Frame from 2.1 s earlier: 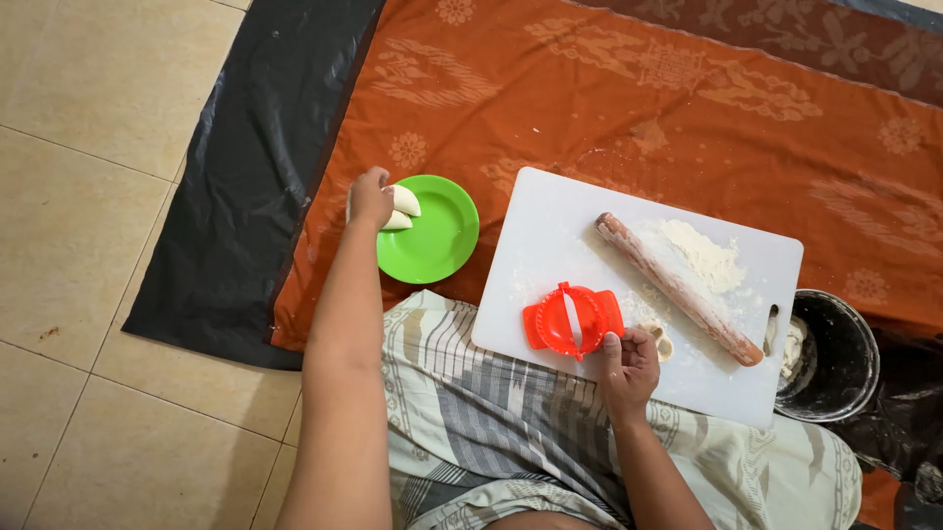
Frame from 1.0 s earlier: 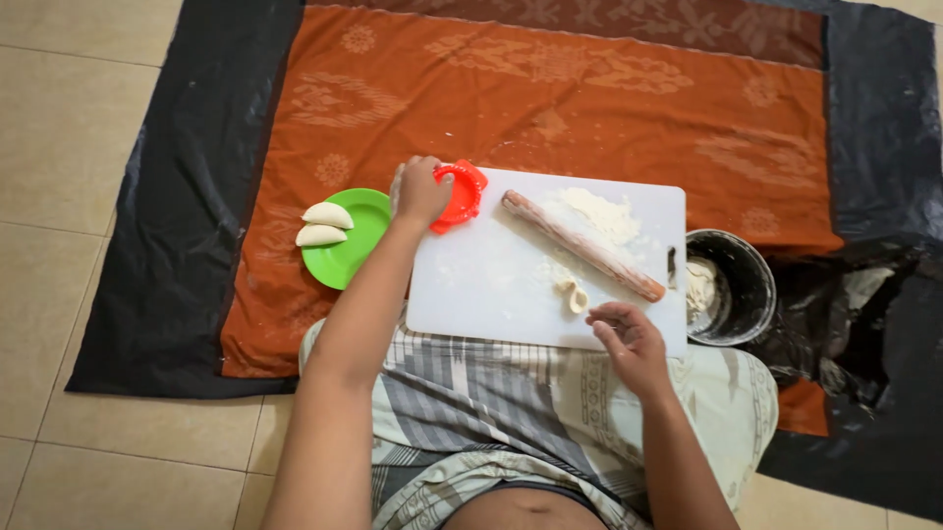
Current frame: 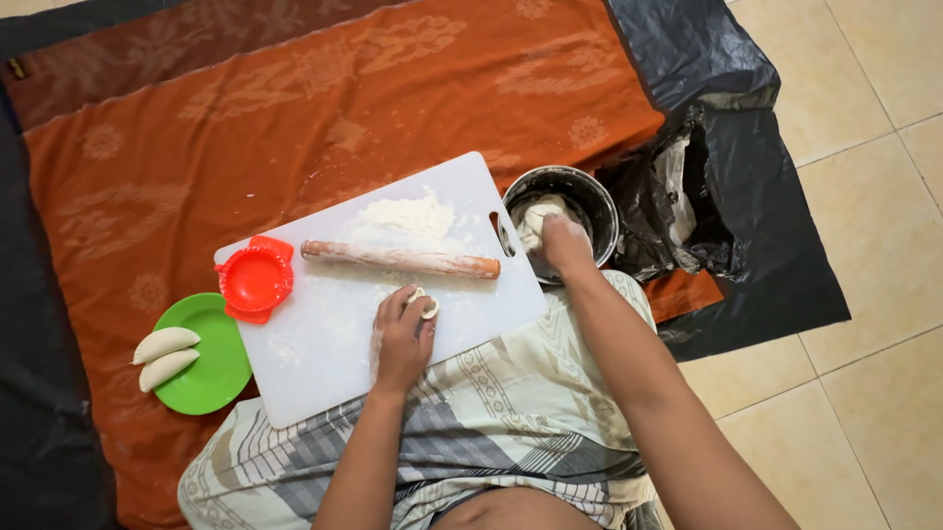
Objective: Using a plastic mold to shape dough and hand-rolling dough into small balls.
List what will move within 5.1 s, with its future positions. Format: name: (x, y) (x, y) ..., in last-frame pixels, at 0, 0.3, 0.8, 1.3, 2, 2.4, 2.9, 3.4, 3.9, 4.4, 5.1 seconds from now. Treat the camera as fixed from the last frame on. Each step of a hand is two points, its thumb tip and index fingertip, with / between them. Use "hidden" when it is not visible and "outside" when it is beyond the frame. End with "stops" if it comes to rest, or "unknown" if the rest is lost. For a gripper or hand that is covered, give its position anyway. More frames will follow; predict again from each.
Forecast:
right hand: (545, 235)/(548, 226) (557, 229)/(551, 217) (534, 232)/(541, 219) (546, 266)/(549, 217) (543, 241)/(557, 237) (547, 231)/(555, 208) (553, 238)/(555, 231) (539, 242)/(554, 256) (551, 240)/(538, 224) (537, 253)/(539, 233) (550, 264)/(543, 219)

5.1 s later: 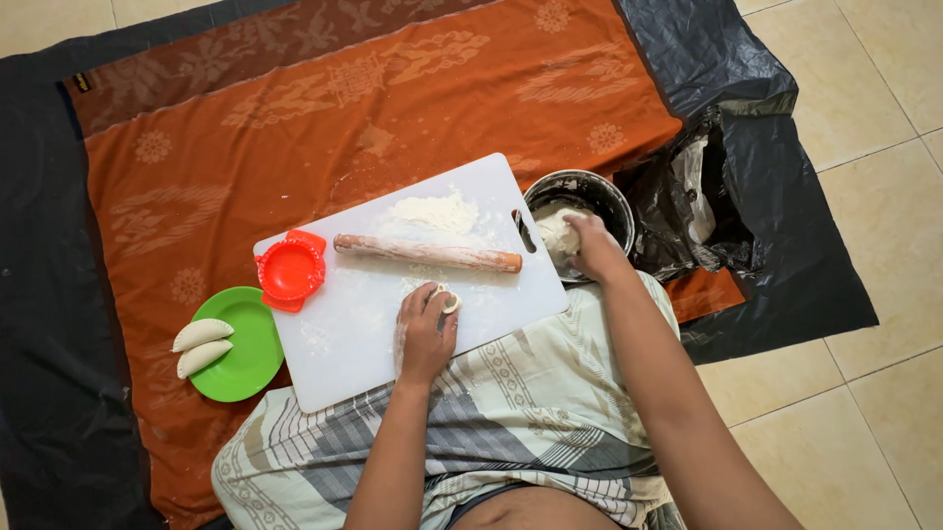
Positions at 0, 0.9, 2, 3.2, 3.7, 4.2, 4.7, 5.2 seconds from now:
right hand: (569, 264)/(562, 220) (567, 258)/(560, 224) (558, 251)/(564, 242) (558, 249)/(569, 240) (567, 232)/(574, 237) (565, 244)/(561, 235) (564, 244)/(575, 237) (563, 222)/(570, 216)

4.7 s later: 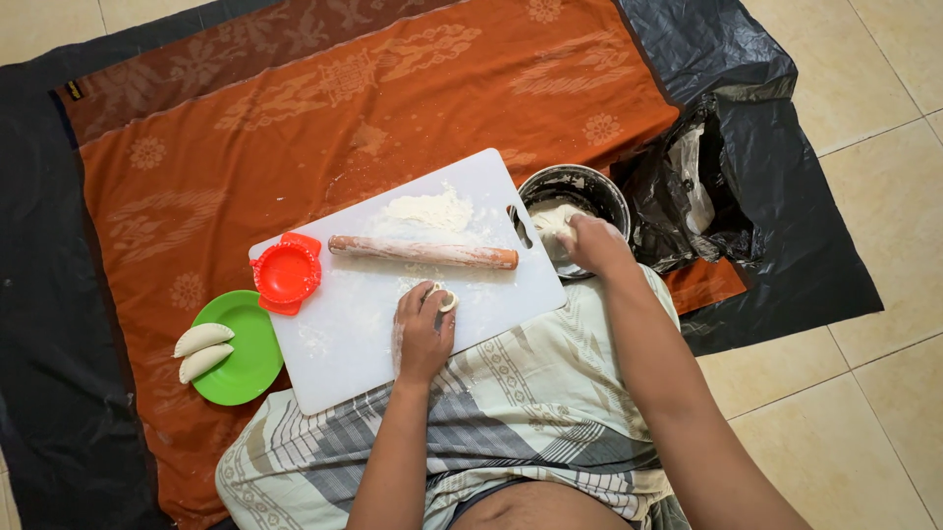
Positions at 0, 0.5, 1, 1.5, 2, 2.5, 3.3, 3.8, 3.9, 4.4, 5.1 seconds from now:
right hand: (561, 238)/(572, 231) (560, 216)/(567, 209) (574, 200)/(584, 188) (589, 194)/(597, 188) (566, 213)/(574, 213) (560, 228)/(573, 200) (565, 212)/(578, 186) (554, 236)/(552, 219) (557, 233)/(554, 221) (558, 238)/(558, 245) (555, 236)/(571, 230)

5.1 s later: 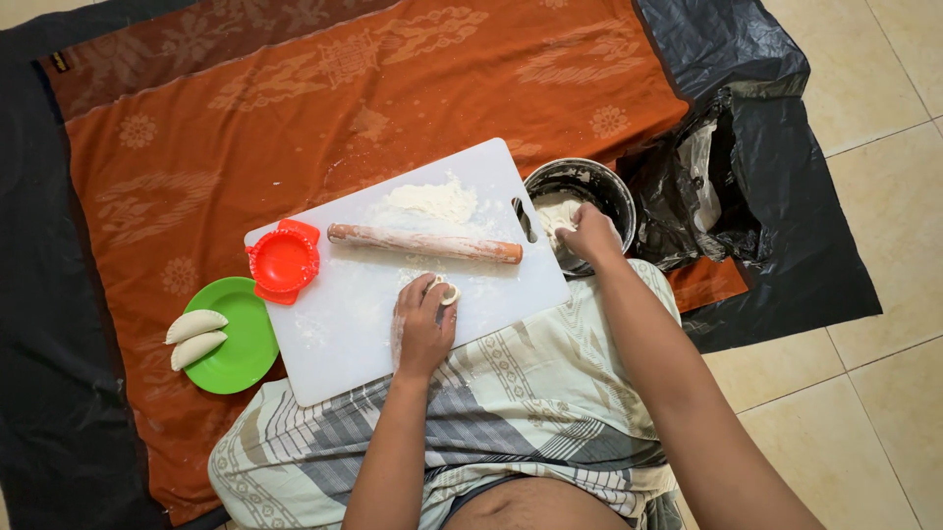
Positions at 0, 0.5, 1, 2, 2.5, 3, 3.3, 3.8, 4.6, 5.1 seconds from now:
right hand: (558, 231)/(574, 225) (571, 246)/(568, 245) (574, 230)/(571, 217) (582, 209)/(582, 202) (571, 240)/(573, 225) (570, 223)/(568, 216) (578, 196)/(588, 191) (561, 230)/(562, 222) (571, 250)/(567, 247) (561, 221)/(567, 211)

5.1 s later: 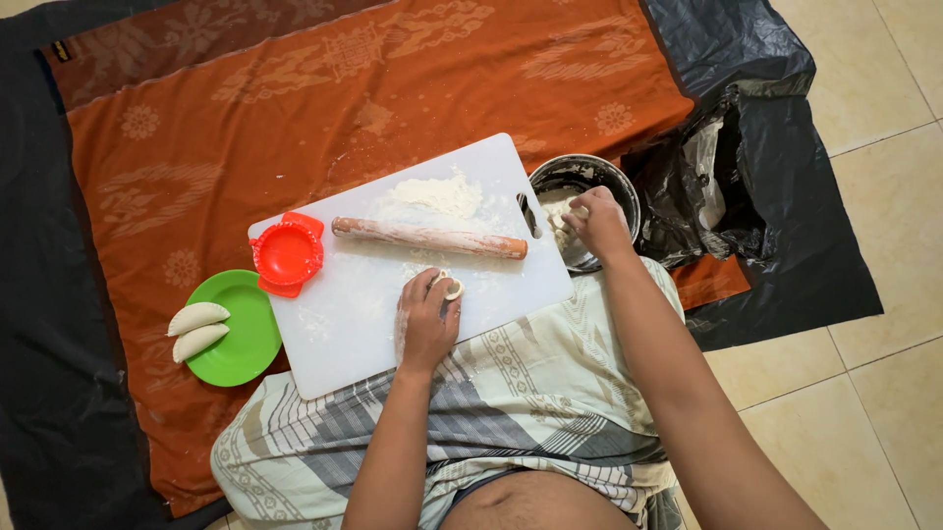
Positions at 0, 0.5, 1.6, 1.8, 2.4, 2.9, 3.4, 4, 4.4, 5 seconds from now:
curled strip of scrap dough: (451, 286) (451, 287) (450, 286) (451, 286) (452, 286) (450, 286) (440, 281) (422, 299) hidden hidden
large lump of white dough: (561, 216) (561, 217) (567, 215) (570, 218) (569, 225) (562, 222) (561, 236) stops
small ball of dough: hidden hidden hidden hidden hidden (582, 214) (568, 231) (430, 288) (426, 283) (424, 290)
left hand: (457, 298)/(450, 283) (457, 298)/(450, 283) (457, 299)/(450, 284) (457, 299)/(450, 284) (457, 298)/(450, 284) (455, 298)/(449, 284) (438, 293)/(429, 271) (404, 293)/(395, 280) (396, 295)/(401, 283) (403, 289)/(384, 281)
right hand: (565, 217)/(571, 207) (575, 226)/(575, 201) (579, 237)/(576, 243) (581, 245)/(582, 249) (591, 212)/(590, 202) (572, 224)/(582, 204) (567, 229)/(567, 208) (424, 313)/(425, 271) (433, 287)/(430, 273) (428, 305)/(435, 264)

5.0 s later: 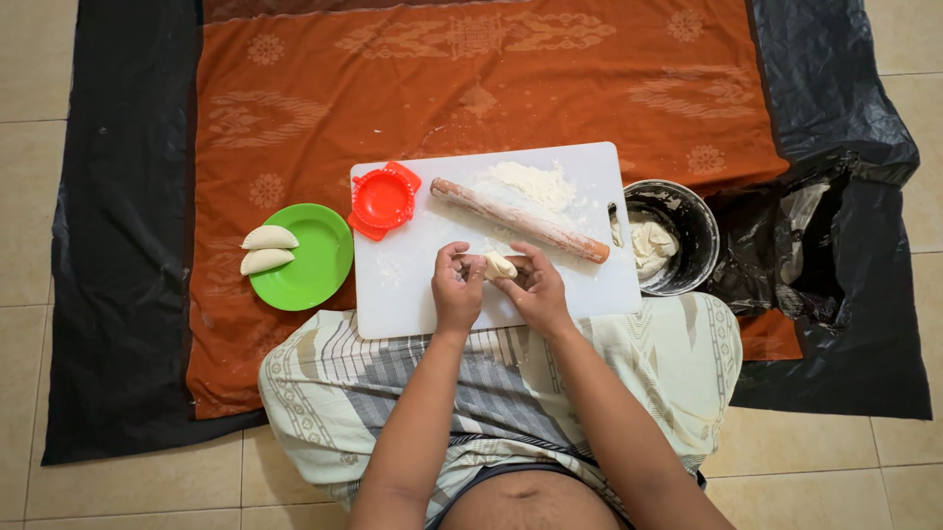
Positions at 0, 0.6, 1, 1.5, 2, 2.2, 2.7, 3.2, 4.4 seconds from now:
small ball of dough: (498, 266) (489, 284) (497, 267) (496, 270) (498, 264) (504, 266) (500, 269) (502, 264) (501, 272)
left hand: (480, 259)/(464, 247) (470, 260)/(461, 246) (484, 267)/(475, 255) (501, 273)/(487, 257) (492, 262)/(486, 253) (498, 263)/(492, 261) (487, 264)/(490, 263) (516, 282)/(489, 252) (494, 278)/(481, 258)
right hand: (495, 282)/(513, 245) (476, 301)/(489, 266) (502, 277)/(507, 256) (498, 282)/(502, 267) (500, 272)/(505, 250) (508, 272)/(517, 248) (513, 266)/(519, 251) (519, 261)/(521, 252) (500, 289)/(506, 253)

